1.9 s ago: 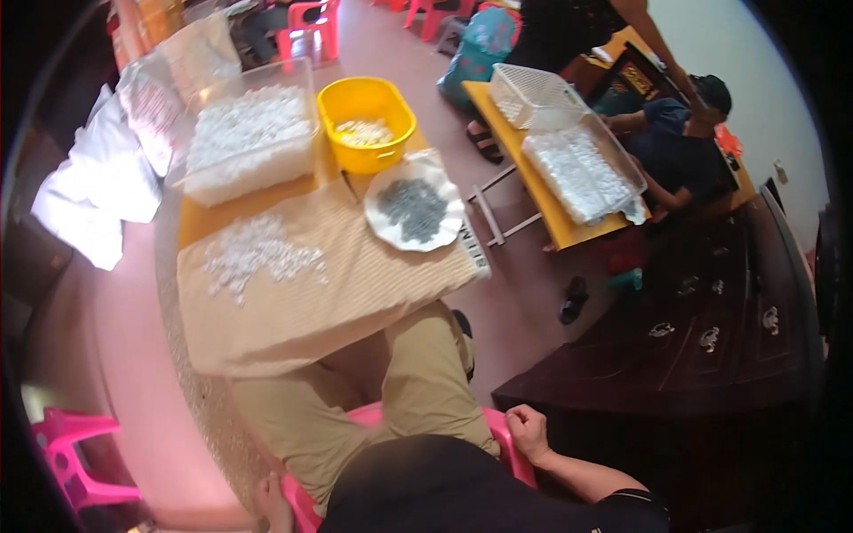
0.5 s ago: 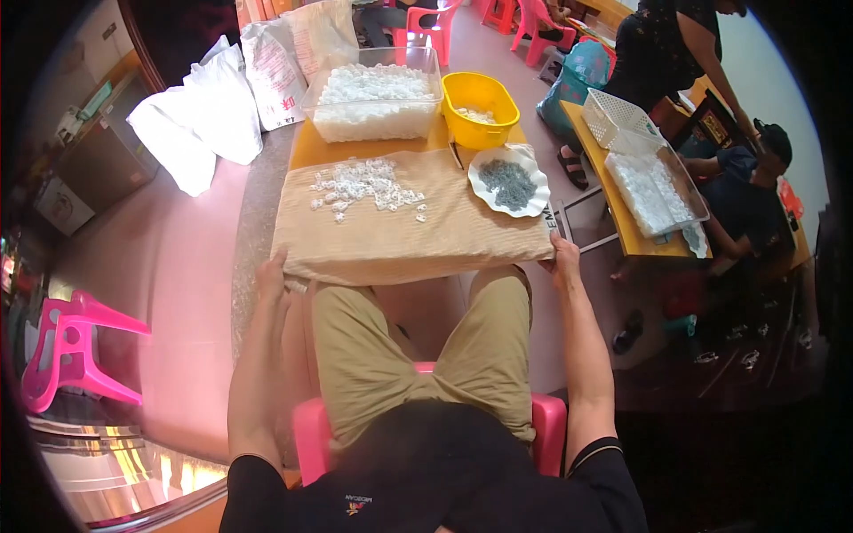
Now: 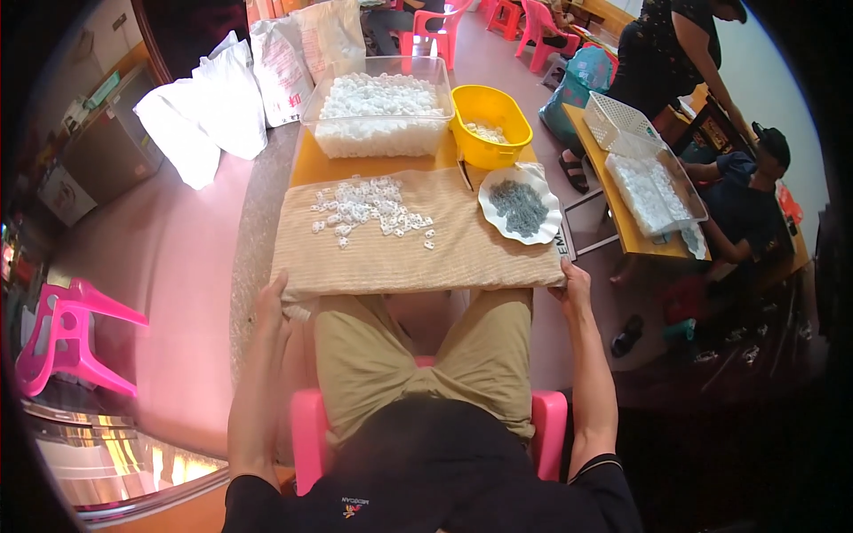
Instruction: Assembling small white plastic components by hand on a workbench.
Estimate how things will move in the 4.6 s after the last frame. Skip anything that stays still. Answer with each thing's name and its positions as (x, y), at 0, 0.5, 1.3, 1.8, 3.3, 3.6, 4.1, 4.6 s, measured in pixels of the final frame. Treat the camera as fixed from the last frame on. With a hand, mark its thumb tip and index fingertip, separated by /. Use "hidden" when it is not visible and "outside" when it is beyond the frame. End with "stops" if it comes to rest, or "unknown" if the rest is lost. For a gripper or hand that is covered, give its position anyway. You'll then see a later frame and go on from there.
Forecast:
wooden table with beige towel: (418, 200) (417, 251) (413, 243) (410, 240) (405, 235) (401, 233) (410, 231) (410, 231)
left hand: (283, 271)/(291, 270) (270, 347)/(279, 342) (264, 346)/(275, 345) (260, 345)/(268, 344) (261, 297)/(269, 295) (250, 292)/(241, 286) (370, 276)/(363, 267) (344, 255)/(344, 241)
right hand: (564, 256)/(555, 260) (570, 328)/(560, 330) (563, 332)/(553, 333) (560, 327)/(552, 328) (542, 287)/(532, 284) (542, 287)/(531, 285) (482, 349)/(495, 331) (470, 334)/(482, 316)

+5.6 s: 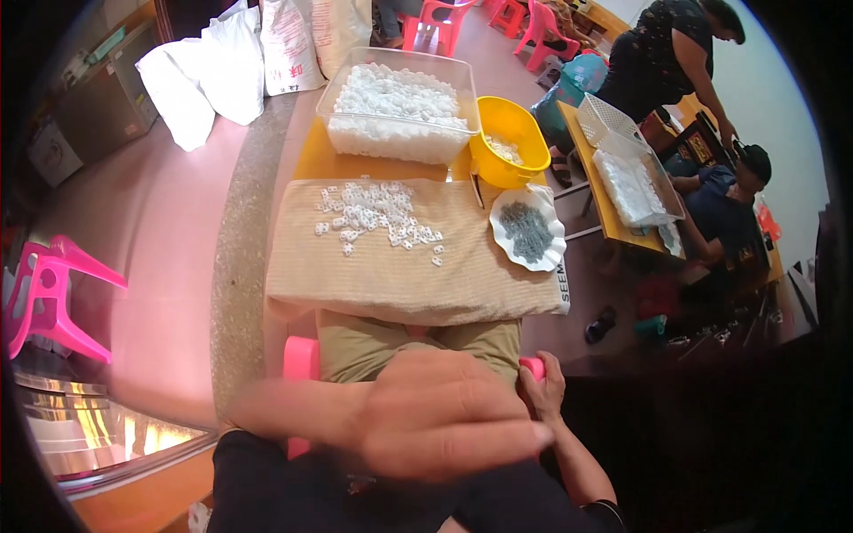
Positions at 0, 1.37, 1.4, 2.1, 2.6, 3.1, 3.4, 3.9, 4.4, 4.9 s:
left hand: (513, 437)/(524, 430) (502, 423)/(519, 408) (504, 423)/(519, 409) (548, 431)/(555, 421) (532, 442)/(538, 432) (527, 443)/(533, 435) (522, 444)/(526, 436) (517, 445)/(522, 437) (476, 351)/(474, 344) (422, 282)/(421, 283)
right hand: (526, 368)/(540, 353) (538, 359)/(549, 341) (538, 360)/(546, 339) (343, 468)/(338, 453) (371, 458)/(339, 408) (369, 434)/(372, 416) (357, 426)/(359, 407) (356, 406)/(361, 392) (438, 259)/(440, 255) (420, 242)/(422, 239)

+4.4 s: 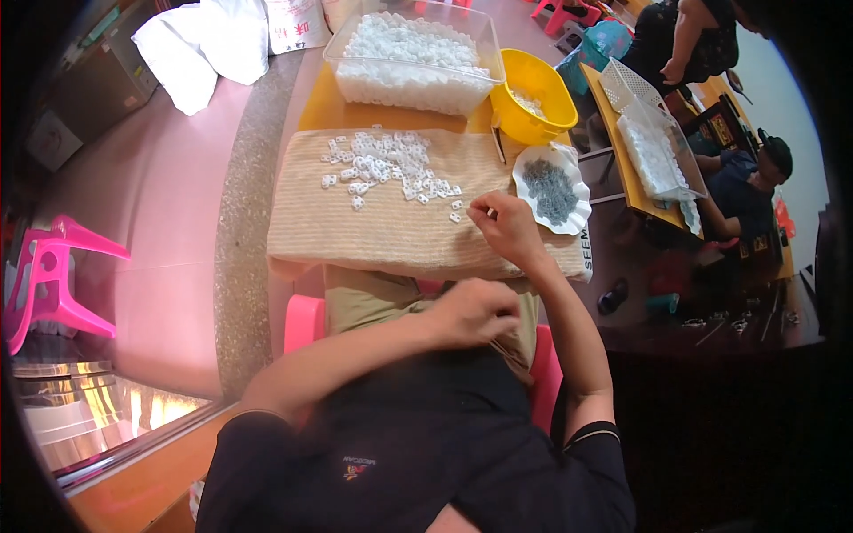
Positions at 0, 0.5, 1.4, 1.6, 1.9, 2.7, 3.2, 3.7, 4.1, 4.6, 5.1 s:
small white plastic piece: (457, 204) (454, 201) (452, 243) (456, 249) (451, 244) (451, 247) (452, 248) stops
left hand: (516, 326)/(513, 316) (454, 239)/(452, 240) (447, 219)/(448, 215) (452, 225)/(454, 217) (452, 223)/(453, 217) (455, 224)/(454, 220) (458, 226)/(458, 221) (459, 228)/(458, 222) (460, 228)/(459, 223) (462, 227)/(461, 222) (485, 225)/(484, 221)
right hand: (472, 213)/(475, 209) (449, 193)/(451, 189) (458, 221)/(454, 217) (467, 220)/(464, 220) (523, 206)/(527, 198) (537, 208)/(536, 207) (539, 222)/(536, 213) (530, 201)/(530, 200) (527, 195)/(529, 199) (529, 196)/(533, 198) (555, 190)/(557, 191)

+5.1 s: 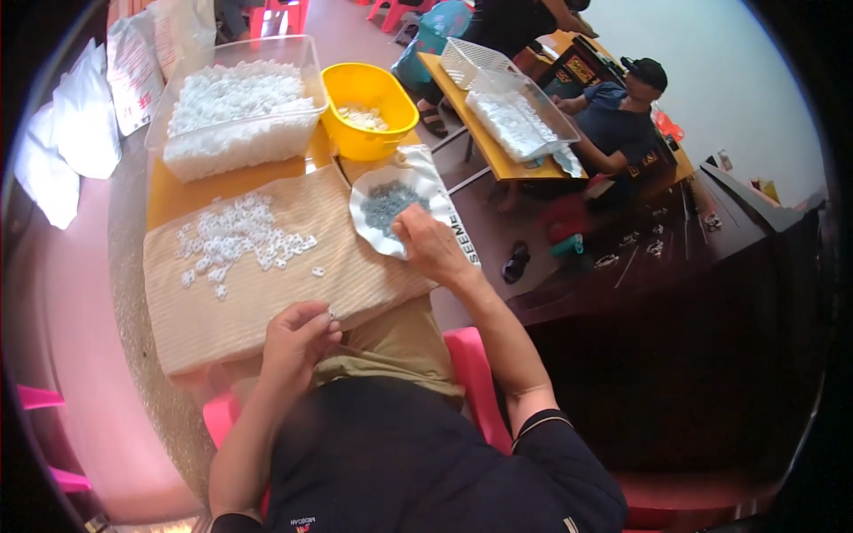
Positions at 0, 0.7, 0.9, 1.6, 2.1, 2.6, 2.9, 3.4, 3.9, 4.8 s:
small white plastic piece: (331, 314) (349, 317) (352, 320) (322, 318) (300, 327) (283, 334) (280, 331) (277, 328) (268, 323) (277, 334)
tiny metal spring: hidden (353, 308) (354, 311) (323, 310) (299, 320) (282, 327) (278, 324) (275, 322) (280, 290) (276, 323)
left hand: (325, 315)/(324, 307) (343, 310)/(350, 316) (344, 307)/(351, 314) (315, 311)/(321, 313) (290, 317)/(298, 321) (272, 321)/(281, 325) (270, 322)/(279, 325) (271, 324)/(277, 327) (262, 321)/(268, 323) (266, 326)/(274, 327)
right hand: (397, 230)/(401, 229) (359, 314)/(361, 307) (361, 313)/(360, 310) (327, 313)/(327, 314) (301, 323)/(301, 318) (288, 325)/(286, 320) (284, 329)/(283, 325) (279, 324)/(278, 329) (286, 291)/(288, 287) (282, 327)/(275, 320)

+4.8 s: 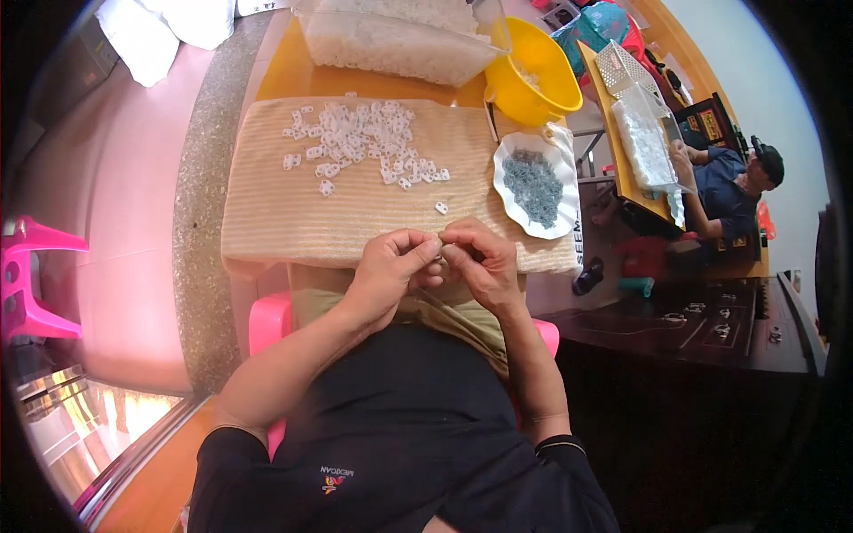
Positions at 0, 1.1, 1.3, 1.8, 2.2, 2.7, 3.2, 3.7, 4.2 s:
right hand: (446, 249)/(442, 237) (453, 248)/(448, 245) (454, 247)/(449, 245) (454, 249)/(449, 246) (455, 249)/(450, 247) (454, 249)/(450, 249) (453, 249)/(447, 249) (449, 251)/(446, 255) (456, 250)/(447, 248)

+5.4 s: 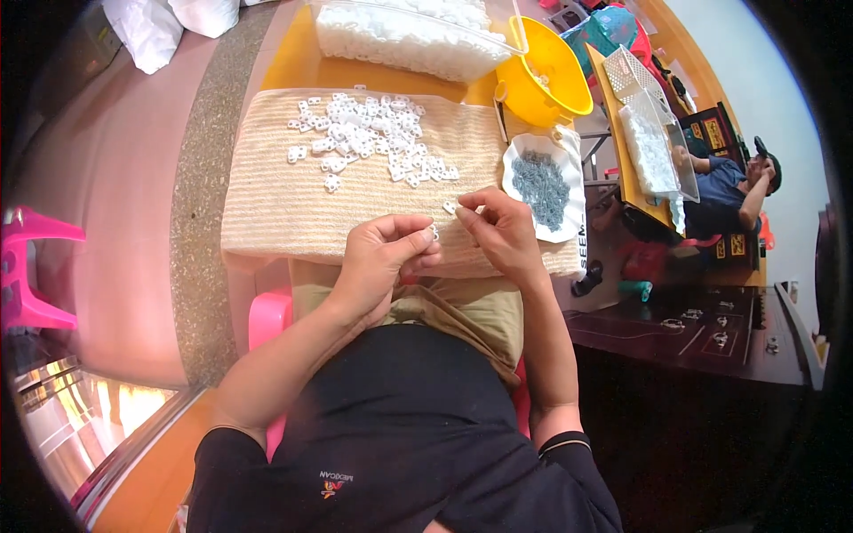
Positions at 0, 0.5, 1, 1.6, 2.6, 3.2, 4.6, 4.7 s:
small white plastic piece: (435, 233) (429, 228) (404, 223) (374, 209) (381, 201) (413, 203) (432, 214) (435, 217)
small white plastic piece: (449, 208) (448, 207) (446, 182) hidden hidden hidden hidden hidden
small white plastic piece: hidden hidden hidden (349, 144) (383, 189) (417, 199) (443, 211) (449, 213)
left hand: (427, 233)/(430, 226) (421, 228)/(424, 222) (398, 222)/(401, 217) (366, 211)/(369, 199) (367, 201)/(371, 189) (400, 203)/(402, 192) (420, 214)/(422, 204) (425, 218)/(427, 208)
right hand: (463, 213)/(462, 205) (452, 210)/(456, 206) (445, 196)/(449, 195) (342, 149)/(344, 143) (393, 185)/(383, 180) (426, 207)/(415, 191) (451, 219)/(440, 200) (456, 221)/(445, 200)

